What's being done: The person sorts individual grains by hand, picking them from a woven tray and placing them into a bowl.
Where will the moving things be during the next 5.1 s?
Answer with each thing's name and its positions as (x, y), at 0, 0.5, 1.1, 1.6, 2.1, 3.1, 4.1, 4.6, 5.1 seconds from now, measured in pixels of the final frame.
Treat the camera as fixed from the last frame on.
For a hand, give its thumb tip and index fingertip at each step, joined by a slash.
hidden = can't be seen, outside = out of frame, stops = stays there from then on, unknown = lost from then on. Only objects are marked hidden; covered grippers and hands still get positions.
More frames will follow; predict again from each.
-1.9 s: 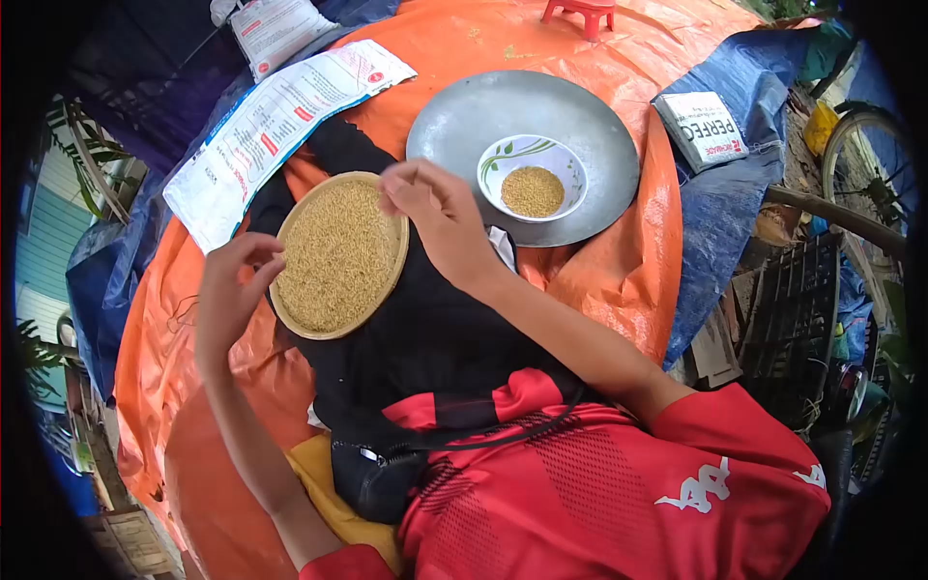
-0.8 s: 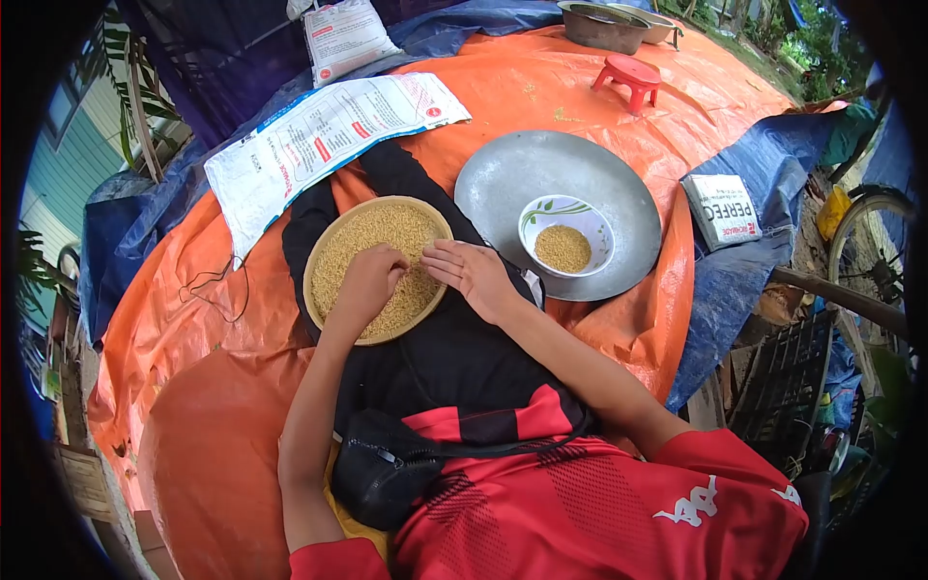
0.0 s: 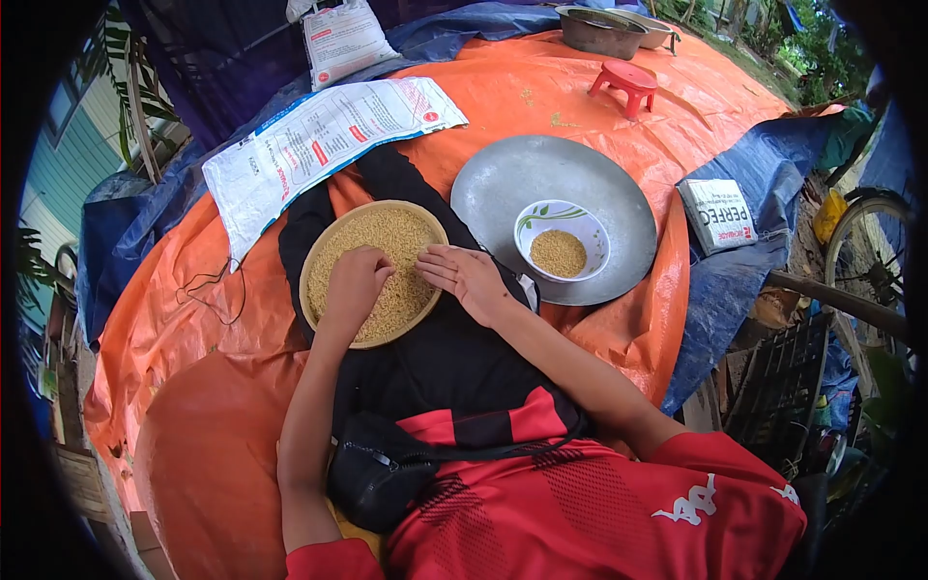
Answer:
left hand: (390, 271)/(385, 269) (395, 268)/(394, 260) (395, 284)/(391, 279) (408, 267)/(408, 261) (390, 283)/(387, 277) (417, 272)/(414, 264) (388, 292)/(387, 287) (386, 293)/(385, 289) (383, 279)/(378, 274)

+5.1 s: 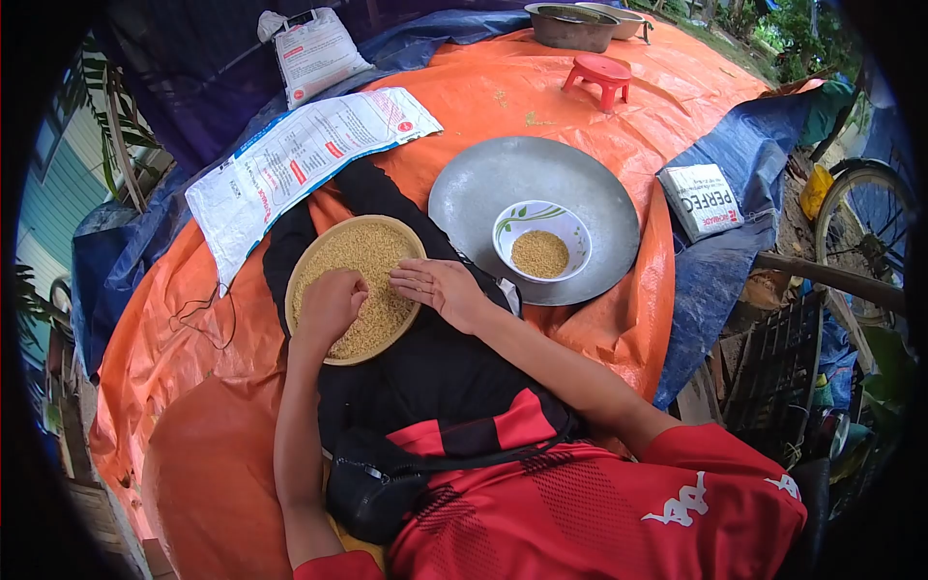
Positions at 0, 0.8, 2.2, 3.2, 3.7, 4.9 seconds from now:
small bunch of yellow grains: (428, 284) (420, 292) (421, 291) (421, 292) (460, 249) hidden
left hand: (363, 295)/(359, 291) (362, 297)/(358, 291) (358, 311)/(360, 308) (365, 293)/(368, 288) (358, 281)/(360, 271) (357, 310)/(357, 306)
right hand: (420, 262)/(401, 266) (414, 269)/(393, 276) (411, 274)/(393, 277) (413, 270)/(395, 277) (458, 229)/(436, 236) (405, 280)/(382, 280)

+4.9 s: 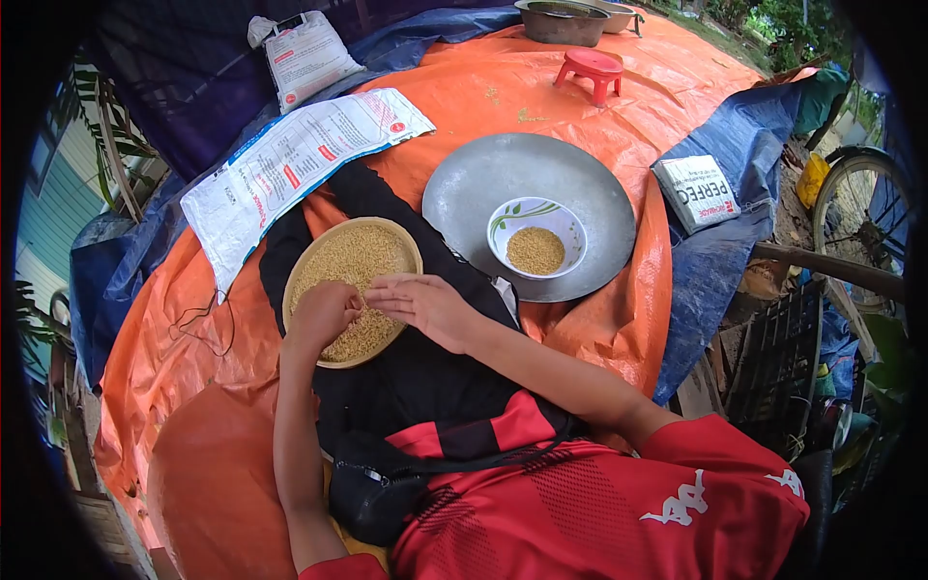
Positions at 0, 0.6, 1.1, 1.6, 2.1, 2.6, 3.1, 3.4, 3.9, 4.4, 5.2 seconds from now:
left hand: (353, 313)/(353, 309) (349, 298)/(352, 293) (345, 297)/(350, 295) (346, 296)/(350, 292) (384, 296)/(381, 286) (355, 320)/(352, 310) (353, 316)/(352, 311) (354, 297)/(352, 292) (357, 310)/(353, 300) (351, 309)/(350, 306) (358, 312)/(356, 302)

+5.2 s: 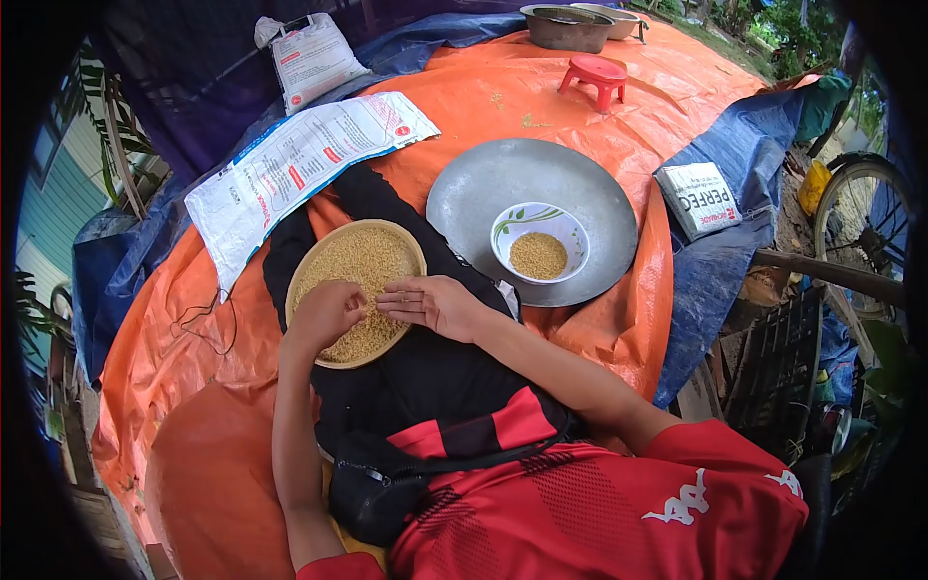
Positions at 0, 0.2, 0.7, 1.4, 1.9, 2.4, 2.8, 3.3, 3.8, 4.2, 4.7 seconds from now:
small bunch of yellow grains: (413, 302) (415, 301) (413, 301) (415, 300) (415, 299) (414, 300) (414, 301) (414, 301) (441, 265) hidden hidden
left hand: (362, 313)/(360, 303) (361, 319)/(359, 311) (360, 305)/(359, 300) (361, 322)/(358, 314) (360, 314)/(359, 312) (380, 295)/(376, 290) (368, 318)/(363, 311) (366, 301)/(363, 298) (354, 308)/(348, 298) (358, 319)/(351, 305) (357, 324)/(353, 312)
right hand: (408, 277)/(387, 289) (407, 277)/(388, 290) (407, 277)/(388, 289) (408, 277)/(388, 289) (413, 271)/(388, 288) (411, 273)/(388, 288) (409, 276)/(388, 289) (410, 275)/(387, 289) (441, 242)/(418, 252) (530, 226)/(539, 227) (459, 229)/(454, 225)

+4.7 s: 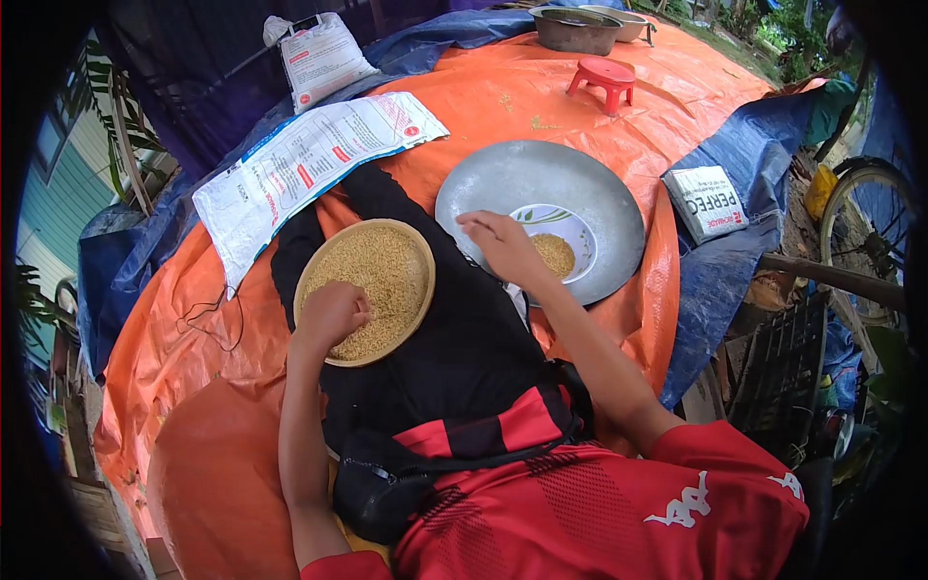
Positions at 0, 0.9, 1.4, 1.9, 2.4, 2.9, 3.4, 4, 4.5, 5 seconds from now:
small bunch of yellow grains: hidden hidden (371, 317) (406, 293) (428, 303) stops
left hand: (365, 323)/(361, 311) (366, 314)/(361, 310) (368, 318)/(369, 318) (397, 298)/(391, 291) (372, 322)/(370, 317) (365, 315)/(362, 314) (399, 298)/(394, 294) (376, 316)/(374, 310) (371, 303)/(366, 301) (401, 292)/(394, 287)
right hand: (469, 230)/(463, 225) (415, 285)/(395, 293) unknown

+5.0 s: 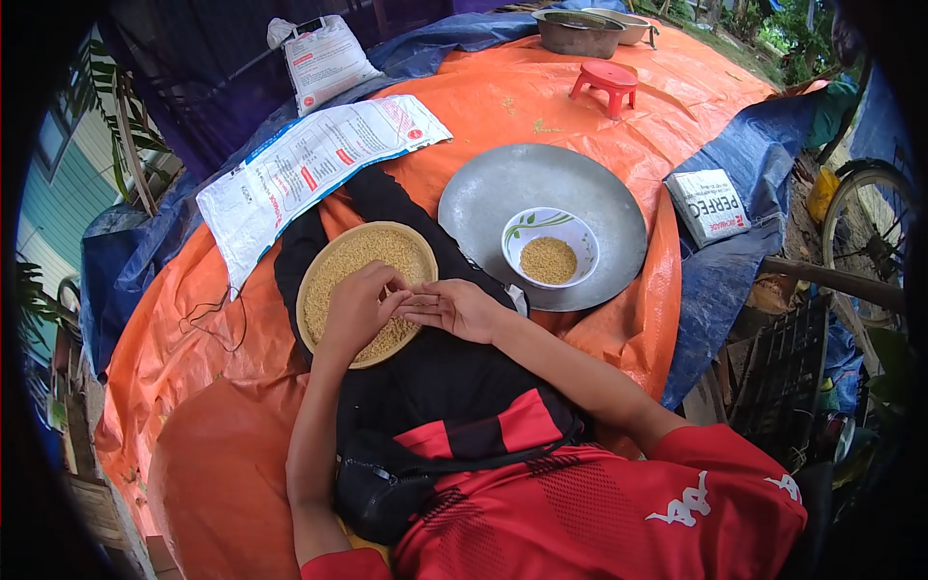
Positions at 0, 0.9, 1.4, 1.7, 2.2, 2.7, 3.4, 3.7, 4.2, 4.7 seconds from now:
left hand: (404, 294)/(397, 289) (373, 311)/(369, 307) (403, 294)/(399, 289) (373, 294)/(367, 288) (368, 298)/(362, 291) (365, 299)/(358, 291) (369, 306)/(363, 293) stops
right hand: (425, 284)/(403, 294) (423, 283)/(401, 293) (426, 282)/(403, 292) (435, 273)/(411, 285) (537, 240)/(550, 242) (622, 196)/(602, 209) unknown

